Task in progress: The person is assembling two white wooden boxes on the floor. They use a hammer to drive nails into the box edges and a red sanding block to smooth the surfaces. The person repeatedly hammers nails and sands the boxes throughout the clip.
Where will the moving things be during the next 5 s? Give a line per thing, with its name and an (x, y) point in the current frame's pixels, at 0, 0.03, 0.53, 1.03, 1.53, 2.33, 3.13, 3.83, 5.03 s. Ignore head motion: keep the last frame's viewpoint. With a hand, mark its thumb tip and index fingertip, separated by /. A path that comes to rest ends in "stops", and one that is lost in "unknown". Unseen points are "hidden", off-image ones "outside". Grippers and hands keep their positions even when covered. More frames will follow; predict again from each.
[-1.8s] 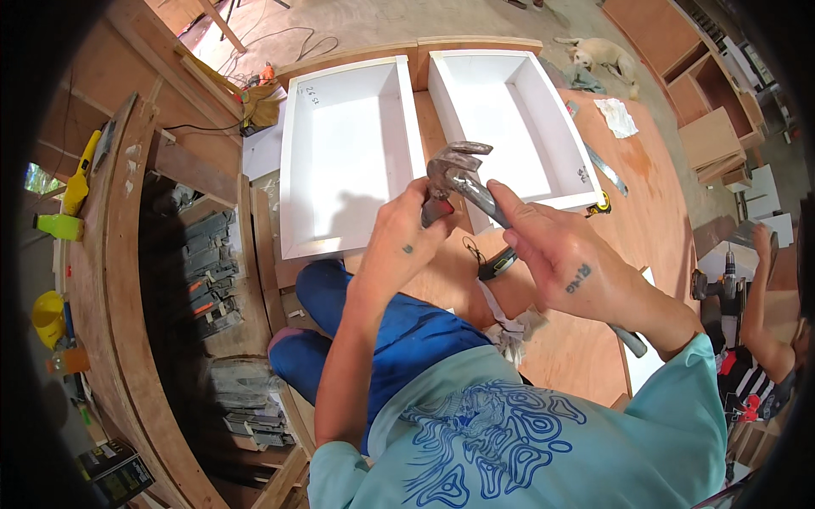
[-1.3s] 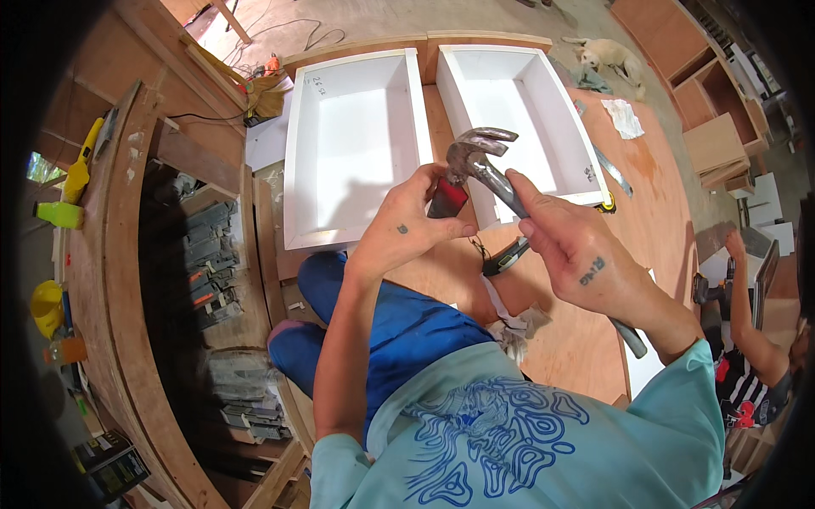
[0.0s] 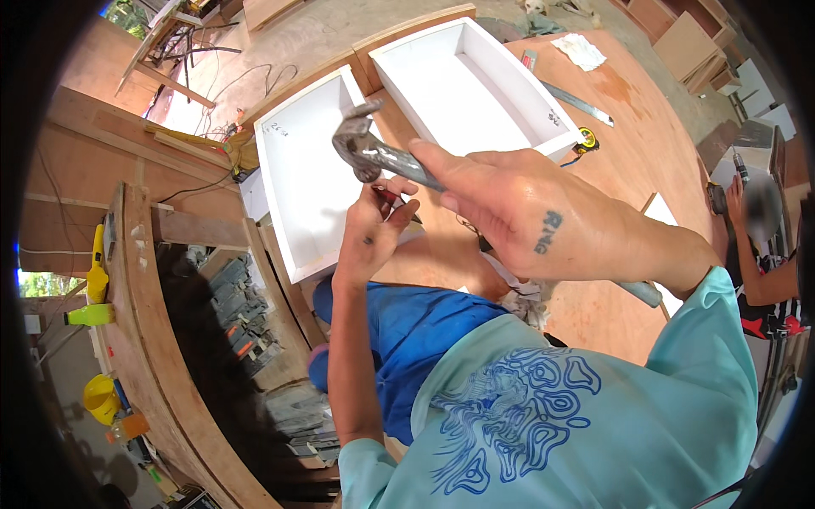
steel claw hammer: (430, 176) (429, 177) (411, 171) (433, 192) (445, 191) (434, 205) (403, 197) (397, 196) (412, 192)
left hand: (414, 203)/(405, 192) (414, 204)/(405, 193) (415, 203)/(407, 190) (418, 201)/(408, 190) (421, 199)/(409, 188) (430, 202)/(409, 187) (428, 202)/(409, 194) (426, 202)/(404, 184) (379, 253)/(375, 253)
right hand: (472, 216)/(414, 145) (472, 216)/(416, 148) (470, 217)/(421, 146) (481, 216)/(439, 160) (479, 206)/(443, 156) (488, 209)/(460, 159) (481, 198)/(432, 144) (461, 183)/(419, 143) (479, 191)/(444, 151)

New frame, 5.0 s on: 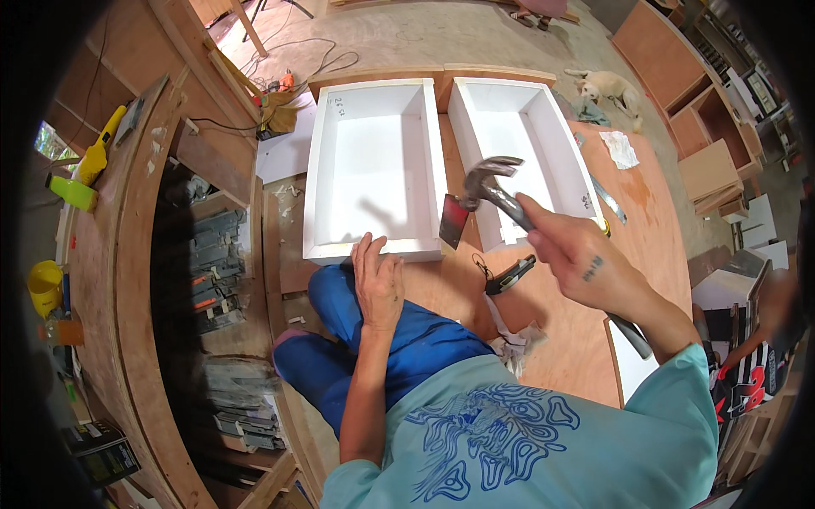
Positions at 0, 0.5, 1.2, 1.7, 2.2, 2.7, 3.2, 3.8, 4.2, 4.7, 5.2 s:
steel claw hammer: (522, 219) (568, 327) (571, 340) (552, 344) (549, 278) (524, 217) (541, 202) (550, 235) (547, 235) (569, 279) (558, 348)
flat metal blade with red end: (453, 220) (453, 220) (433, 229) (461, 219) (442, 225) (463, 215) (467, 225) (446, 223) (452, 227) (463, 226) (471, 233)
left hand: (396, 261)/(394, 259) (447, 251)/(454, 260) (418, 245)/(394, 225) (456, 221)/(436, 195) (469, 220)/(453, 219) (480, 217)/(470, 213) (487, 221)/(475, 219) (484, 235)/(475, 224) (486, 237)/(475, 229) (487, 244)/(477, 214) (444, 263)/(436, 252)
right hand: (541, 239)/(525, 196) (565, 331)/(572, 324) (532, 311)/(541, 294) (540, 351)/(551, 327) (546, 296)/(536, 270) (529, 230)/(510, 192) (543, 221)/(527, 171) (529, 242)/(518, 198) (531, 250)/(523, 207) (558, 279)/(556, 257) (541, 309)/(555, 280)

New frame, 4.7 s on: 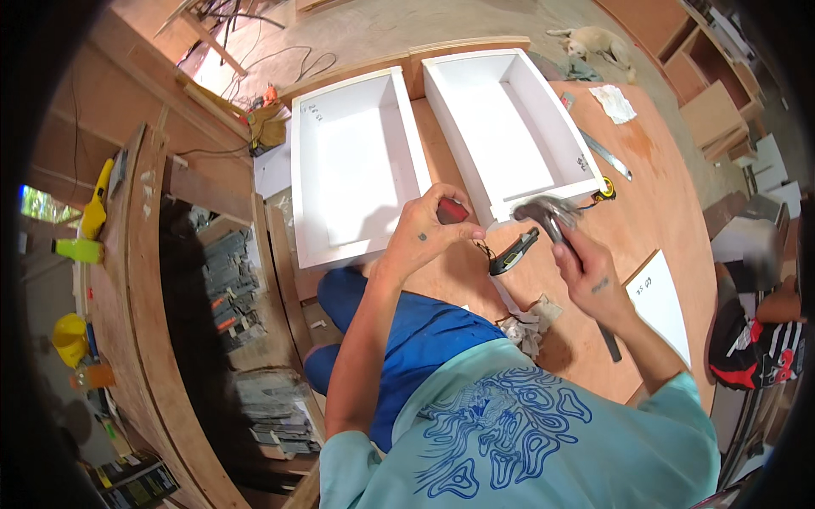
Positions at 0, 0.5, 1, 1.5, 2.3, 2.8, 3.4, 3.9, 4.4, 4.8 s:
steel claw hammer: (567, 252) (569, 325) stops
flat metal blade with red end: (452, 211) (461, 216) (504, 250) (596, 272) (593, 278) stops
left hand: (476, 227)/(462, 197) (440, 252)/(429, 242) (441, 249)/(430, 236) (417, 216)/(413, 220) (433, 241)/(423, 224) (440, 237)/(429, 224) (436, 235)/(430, 224) (430, 228)/(427, 227) (421, 227)/(423, 224) (434, 220)/(417, 229)
right hand: (557, 253)/(552, 230) (549, 284)/(559, 252) (527, 251)/(519, 243) (621, 275)/(612, 276) (449, 236)/(442, 235) (446, 224)/(450, 230) (453, 235)/(448, 219) (443, 226)/(449, 222) (472, 234)/(473, 236) (497, 310)/(505, 307)

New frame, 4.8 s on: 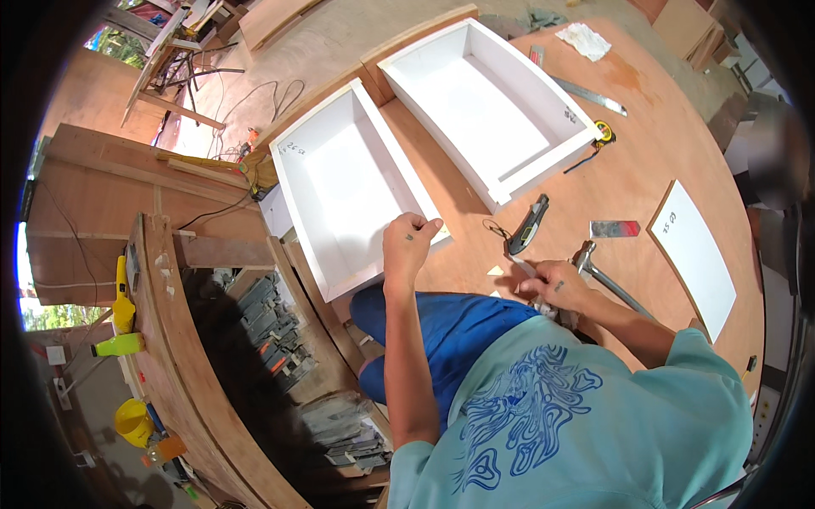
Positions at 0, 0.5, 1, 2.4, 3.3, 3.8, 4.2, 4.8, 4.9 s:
crumpled off-white rag: (555, 309) (553, 301) (555, 303) (489, 273) (442, 238) (514, 255) (468, 238) (453, 246) (456, 247)
left hand: (438, 219)/(425, 231) (438, 227)/(425, 218) (435, 251)/(443, 234) (449, 247)/(448, 200) (440, 250)/(450, 200) (449, 245)/(449, 208) (445, 245)/(448, 201) (430, 240)/(417, 202) (437, 248)/(419, 224)
right hand: (526, 286)/(534, 282) (561, 308)/(553, 287) (578, 312)/(580, 288) (523, 250)/(516, 243) (464, 237)/(456, 233) (526, 250)/(527, 242) (483, 232)/(472, 219) (459, 231)/(449, 229) (456, 225)/(449, 226)

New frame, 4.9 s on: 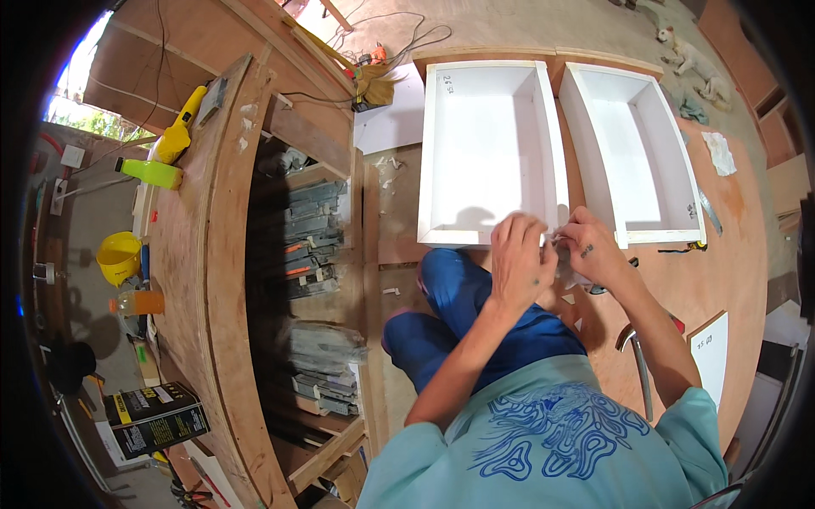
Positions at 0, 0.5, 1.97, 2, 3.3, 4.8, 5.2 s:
steel claw hammer: (639, 364) (639, 364) (639, 364) (639, 364) (452, 284) (383, 163) (388, 161)
crumpled off-white rag: (564, 261) (577, 322) (576, 314) stops
left hand: (548, 252)/(548, 222) (423, 247)/(410, 235) (427, 242)/(423, 233) (426, 242)/(422, 233) (422, 215)/(426, 215) (446, 234)/(436, 233) (448, 234)/(435, 229)
right hand: (570, 242)/(563, 239) (579, 302)/(576, 288) (609, 309)/(615, 285) (621, 317)/(630, 293) (469, 286)/(461, 265) (399, 216)/(401, 205) (402, 214)/(401, 206)

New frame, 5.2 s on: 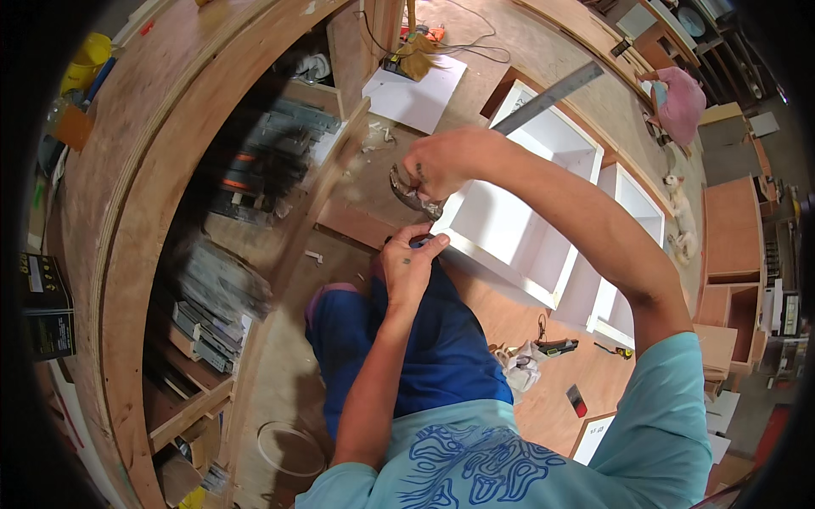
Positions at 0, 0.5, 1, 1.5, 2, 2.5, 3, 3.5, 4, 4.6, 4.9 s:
steel claw hammer: (481, 140) (564, 337) (506, 401) (519, 444) (542, 418) (541, 397) (538, 337) (525, 291) (506, 267) (566, 343) (527, 363)
crumpled off-white rag: (520, 365) (520, 365) (520, 365) (528, 378) (523, 336) (459, 326) (506, 374) (462, 258) (451, 252) (557, 363) (557, 363)
left hand: (444, 238)/(428, 225) (428, 240)/(436, 224) (415, 235)/(418, 230) (512, 368)/(513, 358) (499, 312)/(494, 301) (424, 293)/(428, 268) (463, 335)/(451, 302) (432, 247)/(431, 234) (433, 233)/(427, 225) (495, 317)/(493, 301) (431, 238)/(425, 213)
right hand: (426, 194)/(424, 185) (542, 315)/(538, 320) (500, 398)/(497, 394) (509, 432)/(512, 433) (528, 405)/(527, 402) (519, 391)/(525, 381) (504, 317)/(520, 315) (500, 259)/(502, 252) (472, 235)/(474, 229) (547, 319)/(541, 318) (509, 347)/(506, 337)

